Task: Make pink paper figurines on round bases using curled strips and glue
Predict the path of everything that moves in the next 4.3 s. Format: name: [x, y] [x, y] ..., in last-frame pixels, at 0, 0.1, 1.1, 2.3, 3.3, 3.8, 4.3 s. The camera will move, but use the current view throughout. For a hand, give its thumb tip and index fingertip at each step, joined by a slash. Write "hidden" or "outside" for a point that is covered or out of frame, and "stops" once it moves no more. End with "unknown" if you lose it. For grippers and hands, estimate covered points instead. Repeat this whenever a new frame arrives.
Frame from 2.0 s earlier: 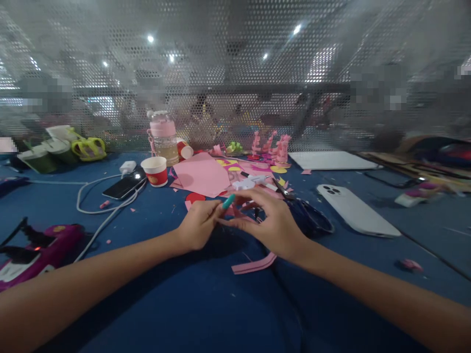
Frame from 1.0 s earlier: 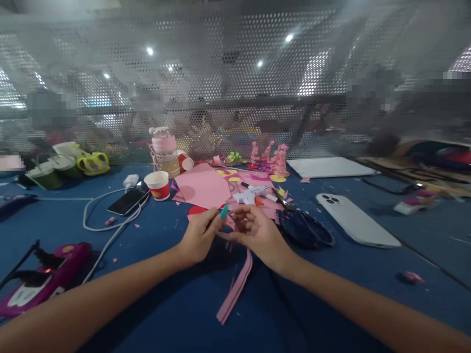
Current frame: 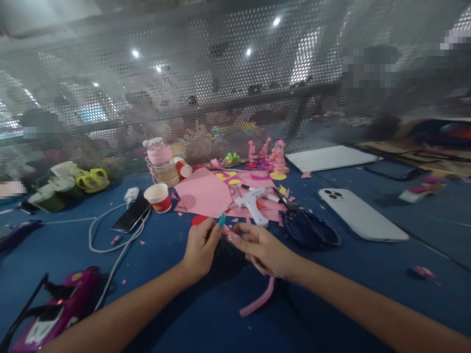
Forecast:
long pink paper strip: [271, 284] [269, 284] [267, 278] [271, 278] [276, 293] [269, 289] [288, 283]
left hand: [223, 223]/[217, 240] [224, 224]/[218, 240] [231, 226]/[232, 221] [228, 227]/[226, 225] [225, 227]/[222, 240] [230, 229]/[227, 243] [228, 225]/[223, 240]
right hand: [226, 237]/[228, 238] [227, 235]/[229, 236] [231, 235]/[230, 252] [230, 246]/[240, 253] [230, 247]/[234, 243] [229, 249]/[232, 242] [232, 241]/[237, 242]

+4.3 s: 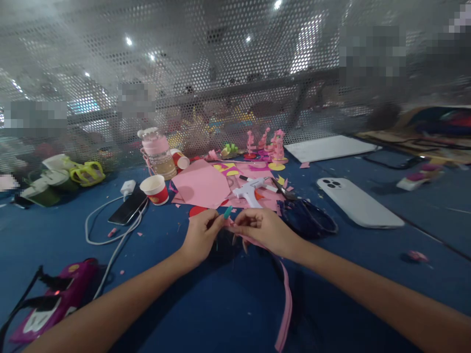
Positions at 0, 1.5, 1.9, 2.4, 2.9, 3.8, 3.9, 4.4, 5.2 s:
long pink paper strip: [284, 270] [281, 257] [276, 262] [276, 263] [277, 263] [274, 268] [274, 269] [287, 288] [258, 274]
left hand: [225, 215]/[220, 230] [222, 212]/[222, 213] [220, 211]/[219, 215] [225, 216]/[225, 211] [228, 219]/[226, 212] [217, 207]/[217, 217] [218, 208]/[217, 220] [222, 213]/[218, 226] [213, 208]/[214, 220]
right hand: [229, 230]/[234, 231] [229, 230]/[237, 235] [226, 232]/[236, 241] [228, 230]/[237, 238] [228, 230]/[237, 238] [228, 231]/[241, 238] [227, 232]/[239, 238] [223, 203]/[223, 221] [214, 202]/[223, 220]

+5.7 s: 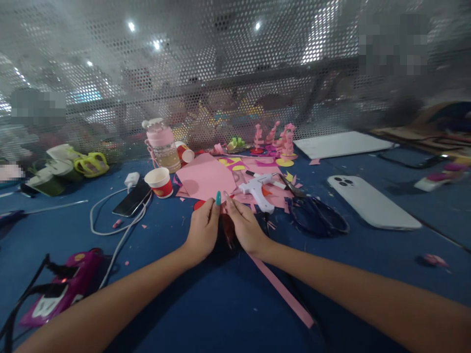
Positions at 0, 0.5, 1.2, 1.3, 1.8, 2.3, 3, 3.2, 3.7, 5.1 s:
long pink paper strip: [266, 272] [266, 272] [267, 266] [267, 267] [269, 266] [269, 267] [271, 256] [274, 257] [277, 259] [220, 202]
left hand: [219, 202]/[220, 214] [218, 203]/[220, 215] [222, 203]/[223, 200] [222, 203]/[222, 201] [217, 199]/[217, 200] [216, 199]/[216, 201] [220, 202]/[216, 192] [217, 200]/[215, 200] [215, 197]/[216, 198] [220, 204]/[220, 199]
right hand: [225, 198]/[223, 211] [224, 198]/[228, 214] [225, 201]/[229, 215] [225, 201]/[228, 216] [225, 201]/[228, 217] [226, 200]/[230, 216] [227, 196]/[233, 211] [226, 197]/[233, 211] [228, 199]/[229, 210] [231, 196]/[229, 205]

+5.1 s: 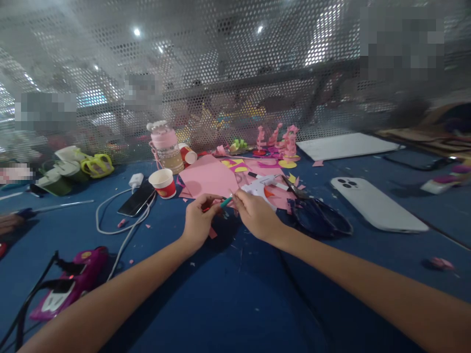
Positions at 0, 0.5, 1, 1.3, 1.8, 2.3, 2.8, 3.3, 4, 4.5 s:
long pink paper strip: [223, 202] [226, 200] [226, 200] [225, 200] [284, 244] [227, 200] [262, 238] stops
left hand: [223, 204]/[223, 199] [219, 200]/[220, 202] [225, 198]/[218, 203] [222, 197]/[218, 204] [223, 203]/[219, 195] [224, 199]/[217, 199] [238, 215]/[224, 202] [238, 218]/[221, 200] [242, 221]/[238, 216] [243, 223]/[238, 223]
right hand: [233, 197]/[232, 205] [231, 199]/[232, 209] [231, 199]/[233, 208] [229, 199]/[236, 211] [231, 194]/[238, 210] [227, 199]/[236, 213] [225, 200]/[233, 210] [228, 196]/[235, 206] [225, 201]/[232, 211] [225, 206]/[233, 215]

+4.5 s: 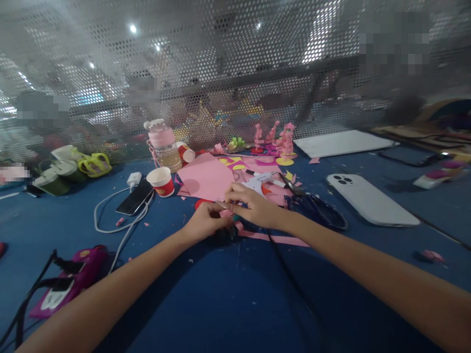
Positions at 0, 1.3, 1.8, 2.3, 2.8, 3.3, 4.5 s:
long pink paper strip: [259, 236] [261, 236] [267, 236] [275, 239] [274, 238] [281, 243] [228, 202]
left hand: [240, 220]/[235, 220] [240, 220]/[229, 219] [238, 213]/[225, 216] [230, 204]/[223, 201] [222, 200]/[217, 210] [226, 203]/[219, 214] [216, 208]/[215, 213]
right hand: [222, 204]/[230, 212] [220, 198]/[230, 212] [230, 186]/[235, 207] [223, 221]/[232, 221] [220, 204]/[227, 210] stops

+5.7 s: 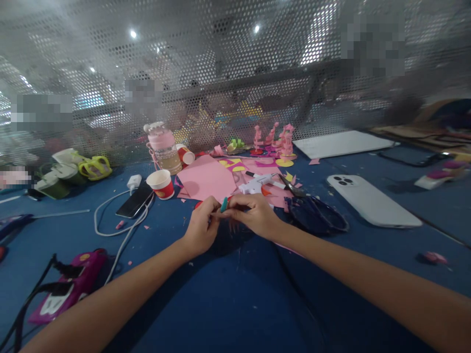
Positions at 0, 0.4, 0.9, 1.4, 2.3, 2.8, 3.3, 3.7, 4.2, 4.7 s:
long pink paper strip: [283, 247] [283, 246] [263, 236] [258, 238] [262, 238] [261, 239] [269, 242] [294, 258] [226, 204] [227, 208]
left hand: [216, 213]/[216, 218] [216, 213]/[216, 218] [212, 210]/[212, 218] [215, 207]/[214, 216] [219, 206]/[213, 217] [220, 209]/[215, 219] [214, 199]/[210, 212] [218, 200]/[221, 196] [221, 202]/[214, 216] [224, 207]/[221, 212]
right hand: [221, 210]/[229, 218] [221, 211]/[228, 218] [215, 208]/[222, 217] [215, 207]/[233, 214] [214, 226]/[220, 223] [213, 220]/[221, 224] [221, 213]/[229, 219] [226, 200]/[233, 218] [224, 205]/[233, 223] [227, 205]/[235, 223]

